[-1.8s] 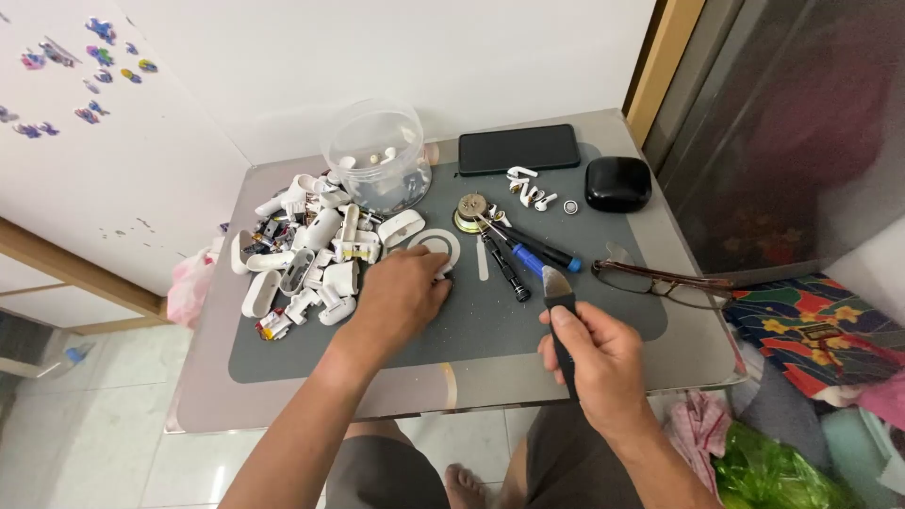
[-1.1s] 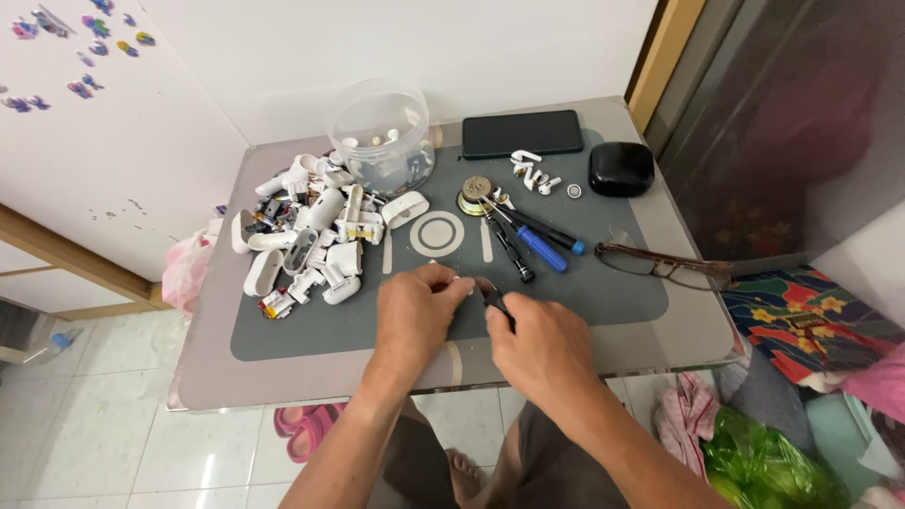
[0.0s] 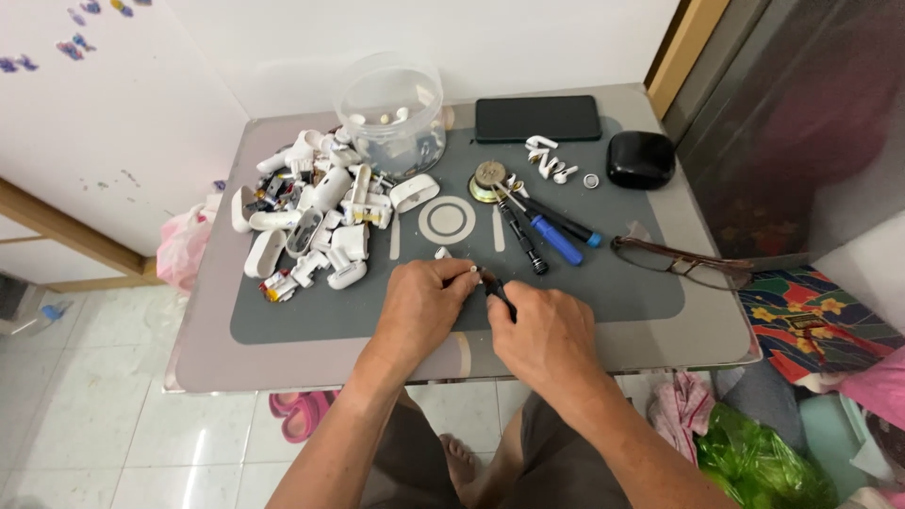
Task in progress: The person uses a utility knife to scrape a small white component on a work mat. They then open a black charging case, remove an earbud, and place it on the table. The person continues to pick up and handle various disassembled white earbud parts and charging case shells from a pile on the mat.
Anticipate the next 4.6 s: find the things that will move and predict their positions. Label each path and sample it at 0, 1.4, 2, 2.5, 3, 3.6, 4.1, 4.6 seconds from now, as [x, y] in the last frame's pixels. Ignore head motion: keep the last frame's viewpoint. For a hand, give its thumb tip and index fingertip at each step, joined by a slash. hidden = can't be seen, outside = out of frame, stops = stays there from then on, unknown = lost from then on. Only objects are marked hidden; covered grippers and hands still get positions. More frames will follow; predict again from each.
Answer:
black-handled utility knife: [498, 293] [518, 288] [559, 284] [540, 276] [496, 291] [489, 290] hidden hidden
white earbud with stem: [443, 254] [443, 254] [443, 254] [465, 259] [473, 282] [469, 281] hidden hidden
left hand: [478, 273]/[478, 267] [451, 276]/[457, 279] [431, 204]/[409, 220] [465, 270]/[460, 259] [462, 287]/[469, 278] [463, 273]/[467, 258] [468, 260]/[476, 258] [485, 302]/[490, 306]
right hand: [497, 297]/[520, 331] [513, 289]/[531, 333] [553, 276]/[539, 303] [536, 284]/[524, 315] [489, 296]/[513, 324] [490, 298]/[507, 327] [519, 251]/[522, 256] [457, 279]/[485, 296]

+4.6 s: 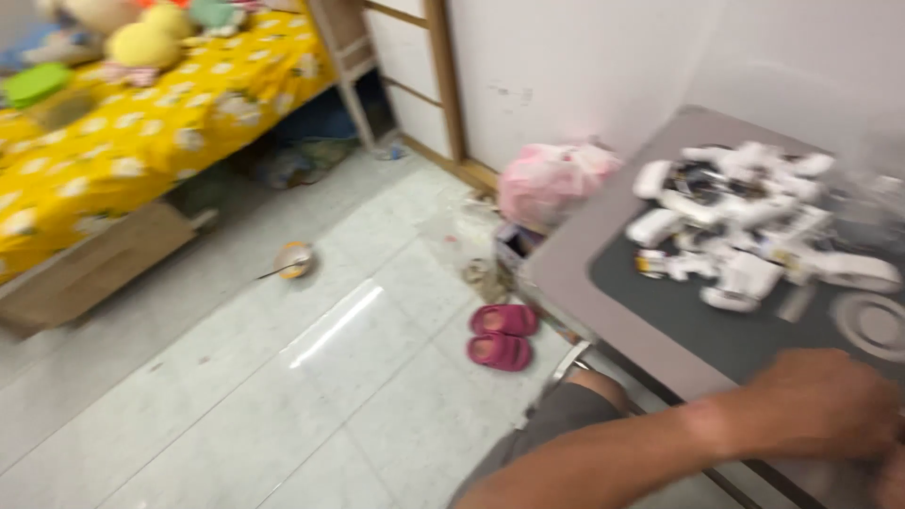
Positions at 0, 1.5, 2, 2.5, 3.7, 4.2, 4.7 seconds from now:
left hand: [874, 437]/[856, 440] outside/[901, 441] [824, 385]/[808, 405] [847, 400]/[832, 403] [821, 400]/[814, 407] [811, 394]/[806, 402] [812, 394]/[806, 397]
right hand: [818, 379]/[824, 418] outside unknown

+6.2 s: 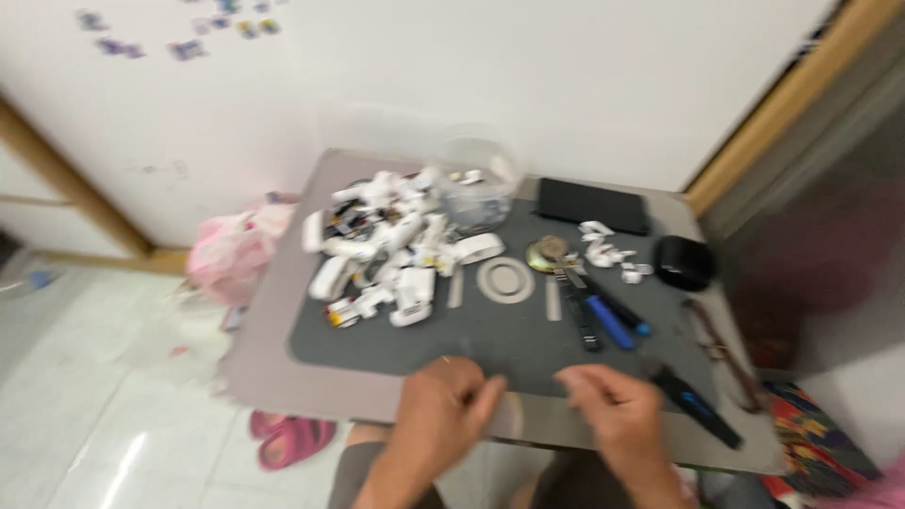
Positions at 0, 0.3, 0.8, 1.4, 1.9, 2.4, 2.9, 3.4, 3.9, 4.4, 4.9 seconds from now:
black charging case: [683, 262] [683, 262] [683, 262] [683, 262] [684, 265] [490, 358] [494, 341] [511, 346] [513, 353] [535, 364] [544, 350]
left hand: [500, 383]/[471, 407] [399, 451]/[392, 472] [341, 368]/[339, 397] [380, 352]/[382, 364] [382, 357]/[380, 365] [462, 395]/[455, 331] [471, 344]/[466, 312] [501, 375]/[488, 314] [506, 379]/[494, 319] [555, 405]/[556, 339] [556, 380]/[555, 303]
right hand: [572, 379]/[558, 378] [594, 367]/[578, 374] [590, 454]/[566, 476] [801, 311]/[800, 282] [656, 255]/[694, 258] [504, 401]/[481, 316] [505, 373]/[517, 307] [513, 382]/[534, 307] [495, 377]/[554, 324] [568, 322]/[510, 317] [593, 327]/[540, 305]

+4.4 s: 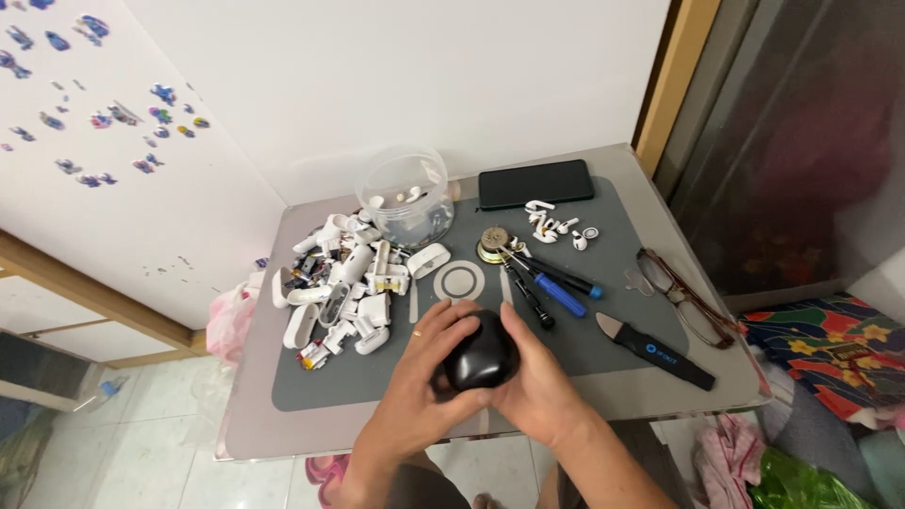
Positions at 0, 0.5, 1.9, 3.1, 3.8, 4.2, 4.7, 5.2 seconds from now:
left hand: [494, 387]/[481, 325] [494, 362]/[475, 292] [442, 347]/[432, 340] [442, 343]/[438, 301] [436, 332]/[439, 314] stops
right hand: [504, 304]/[457, 313] [529, 302]/[482, 295] [500, 323]/[497, 295] [494, 374]/[504, 363] [538, 336]/[530, 325] [530, 329]/[524, 318] [539, 334]/[529, 326] [543, 335]/[533, 328]

